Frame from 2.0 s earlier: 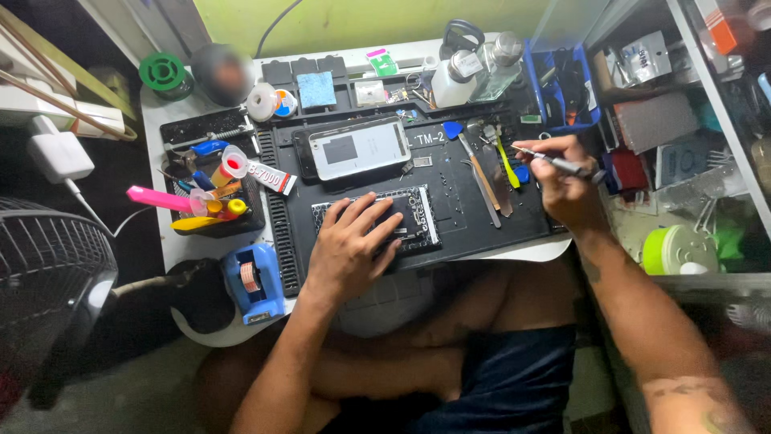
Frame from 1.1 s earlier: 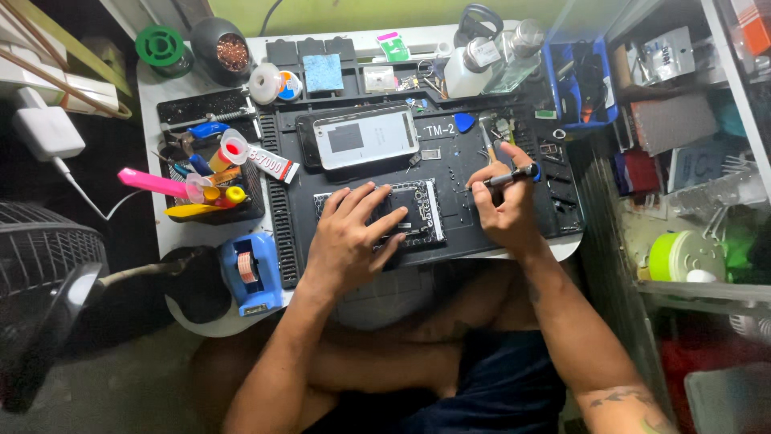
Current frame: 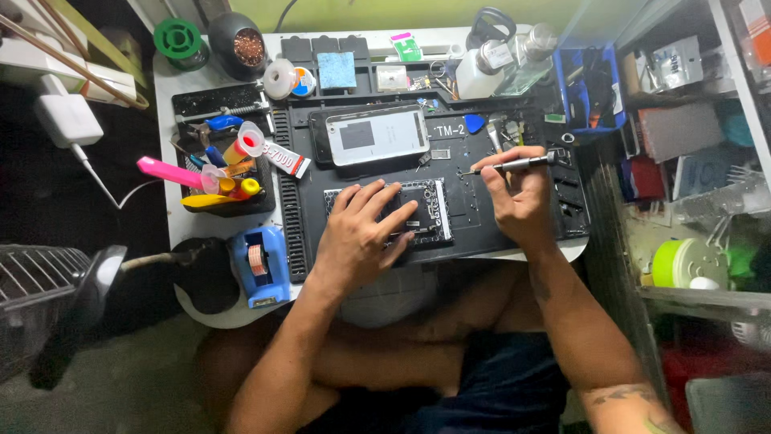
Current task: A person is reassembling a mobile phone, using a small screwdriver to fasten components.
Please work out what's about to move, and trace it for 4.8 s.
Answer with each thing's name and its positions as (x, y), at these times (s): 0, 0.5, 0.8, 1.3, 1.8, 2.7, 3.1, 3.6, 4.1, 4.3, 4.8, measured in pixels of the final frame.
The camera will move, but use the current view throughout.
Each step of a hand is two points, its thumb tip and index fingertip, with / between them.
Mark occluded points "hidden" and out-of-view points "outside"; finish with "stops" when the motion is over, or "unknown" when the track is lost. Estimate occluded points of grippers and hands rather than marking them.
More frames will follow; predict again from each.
small precision screwdriver: (512, 165) (482, 152) (481, 150) (480, 156) (475, 157) (472, 153) (482, 153) (477, 180) (476, 186) (471, 191) (452, 196)
right hand: (484, 169)/(500, 157) (452, 167)/(497, 121) (449, 165)/(515, 113) (462, 163)/(504, 125) (457, 163)/(497, 125) (456, 160)/(499, 114) (476, 154)/(525, 110) (476, 188)/(499, 180) (473, 186)/(449, 170) (459, 191)/(441, 177) (455, 195)/(434, 188)

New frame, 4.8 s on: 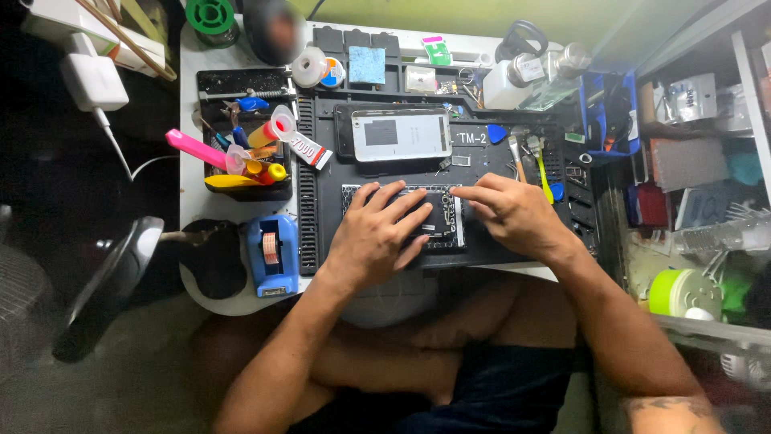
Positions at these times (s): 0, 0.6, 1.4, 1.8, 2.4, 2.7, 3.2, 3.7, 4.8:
left hand: (424, 238)/(433, 203) (425, 238)/(433, 204) (423, 238)/(432, 205) (422, 210)/(427, 196) (422, 211)/(426, 205) (424, 211)/(426, 208) (418, 207)/(425, 202) stops
right hand: (475, 202)/(455, 193) (472, 201)/(452, 191) (477, 202)/(452, 189) (454, 211)/(432, 196) (453, 210)/(434, 199) (456, 211)/(433, 200) (456, 204)/(435, 199) stops

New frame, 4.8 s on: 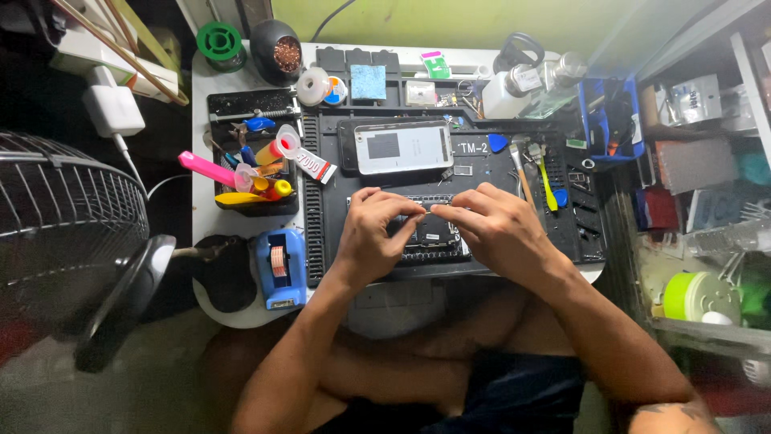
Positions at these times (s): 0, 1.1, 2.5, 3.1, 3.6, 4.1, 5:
small precision screwdriver: hidden (479, 181) (467, 186) (464, 183) (462, 184) (450, 184) (433, 179)
left hand: (420, 217)/(424, 212) (417, 209)/(421, 207) (426, 244)/(422, 212) stops
right hand: (460, 215)/(434, 209) (472, 186)/(485, 171) (460, 194)/(493, 161) (459, 193)/(493, 156) (456, 193)/(490, 155) (441, 184)/(444, 168) (428, 172)/(441, 171)

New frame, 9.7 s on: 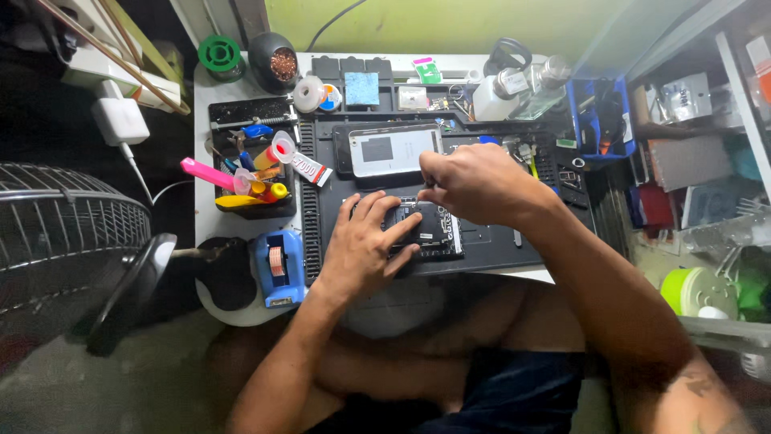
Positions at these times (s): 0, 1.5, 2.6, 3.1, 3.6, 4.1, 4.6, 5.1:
small precision screwdriver: (428, 181) (529, 228) (503, 189) (500, 198) (498, 188) (487, 193) stops
right hand: (434, 191)/(435, 182) (505, 228)/(518, 226) (483, 192)/(534, 159) (494, 195)/(528, 162) (488, 188)/(525, 165) (488, 188)/(507, 187) (483, 197)/(503, 194) (482, 199)/(500, 198)

